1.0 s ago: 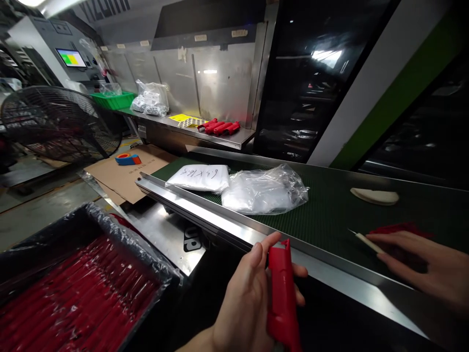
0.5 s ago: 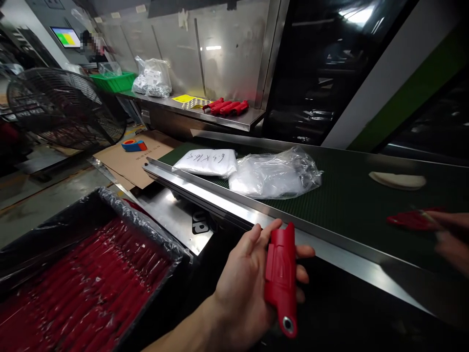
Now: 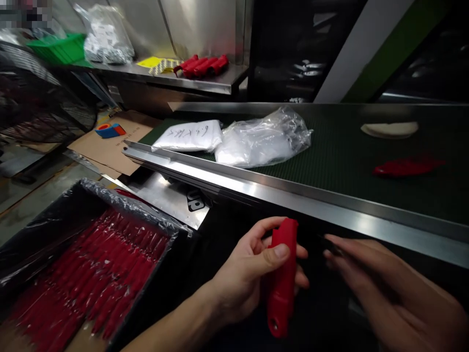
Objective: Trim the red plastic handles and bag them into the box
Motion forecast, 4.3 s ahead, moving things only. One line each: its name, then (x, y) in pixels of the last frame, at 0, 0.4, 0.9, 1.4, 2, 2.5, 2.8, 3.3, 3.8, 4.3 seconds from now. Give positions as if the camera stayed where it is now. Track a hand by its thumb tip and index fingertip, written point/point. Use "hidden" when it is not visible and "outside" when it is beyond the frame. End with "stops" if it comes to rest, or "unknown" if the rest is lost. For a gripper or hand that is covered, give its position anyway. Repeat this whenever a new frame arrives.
red plastic handle: (281, 276) (284, 315) (283, 325) (285, 326) (286, 330) (275, 292) (271, 276) (276, 280) (283, 311) (284, 333)
slim white-handled trimming knife: (334, 248) (327, 260) (321, 267) (317, 269) (319, 279) (291, 312) (285, 326) (297, 310) (348, 279) (324, 275)
left hand: (290, 248)/(288, 227) (290, 273)/(299, 266) (287, 275)/(299, 277) (289, 282)/(298, 277) (291, 281)/(301, 282) (278, 251)/(289, 254) (273, 237)/(282, 238) (278, 238)/(287, 241) (325, 298)/(300, 268) (330, 315)/(304, 285)
right hand: (343, 270)/(330, 243) (354, 290)/(331, 264) (353, 297)/(331, 274) (347, 299)/(324, 277) (344, 308)/(322, 283) outside/(301, 329) outside/(292, 342) (334, 350)/(302, 320) (368, 316)/(358, 296) (352, 307)/(330, 277)

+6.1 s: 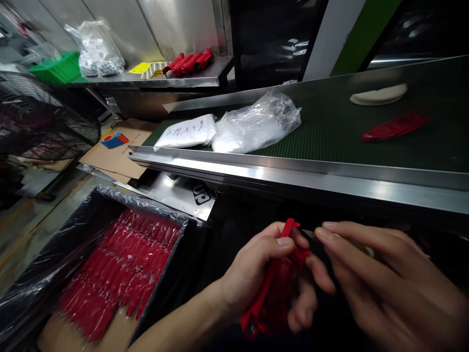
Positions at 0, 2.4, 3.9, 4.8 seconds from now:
red plastic handle: (275, 282) (345, 103) (329, 134) (329, 134)
red plastic handle: (396, 127) (396, 127) (254, 256) (232, 258)
slim white-handled trimming knife: (314, 238) hidden hidden (248, 218)
left hand: (283, 234)/(314, 254) (351, 115)/(351, 100) (263, 226)/(263, 218) (236, 235)/(244, 226)

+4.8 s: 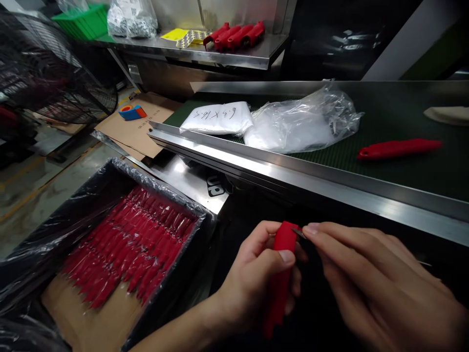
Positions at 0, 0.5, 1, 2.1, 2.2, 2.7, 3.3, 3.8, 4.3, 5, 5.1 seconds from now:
red plastic handle: (279, 278) (294, 285) (304, 295) (311, 267) (316, 273) (322, 278) (315, 260) (317, 260) (328, 304) (330, 330) (329, 330)
slim white-handled trimming knife: (303, 235) (322, 240) (334, 258) (367, 285) (363, 282) (350, 275) (340, 326) (340, 322) (377, 268) (396, 279) (390, 284)
left hand: (294, 255)/(295, 242) (312, 269)/(309, 254) (313, 255)/(324, 257) (327, 229)/(334, 228) (330, 235)/(339, 234) (336, 237)/(349, 242) (321, 215)/(333, 227) (331, 220)/(336, 230) (420, 338)/(356, 276) outside/(365, 296) (405, 344)/(367, 293)
right hand: (331, 259)/(308, 234) (349, 267)/(328, 243) (363, 287)/(341, 264) (395, 321)/(386, 301) (392, 316)/(378, 295) (383, 309)/(359, 284) outside/(351, 334) (388, 349)/(354, 328) (407, 304)/(400, 282) (420, 310)/(417, 290) (413, 317)/(410, 300)

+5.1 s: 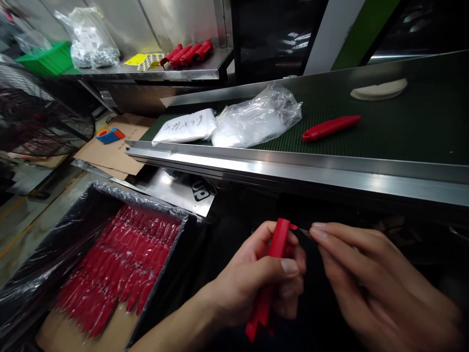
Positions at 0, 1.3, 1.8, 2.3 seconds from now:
red plastic handle: (269, 280) (262, 291) (265, 299) (265, 272)
slim white-handled trimming knife: (309, 233) (317, 238) (328, 234) (340, 229)
left hand: (303, 268)/(292, 244) (268, 252)/(313, 271) (272, 254)/(319, 290) (269, 228)/(307, 238)
right hand: (328, 254)/(313, 239) (329, 259)/(304, 244) unknown

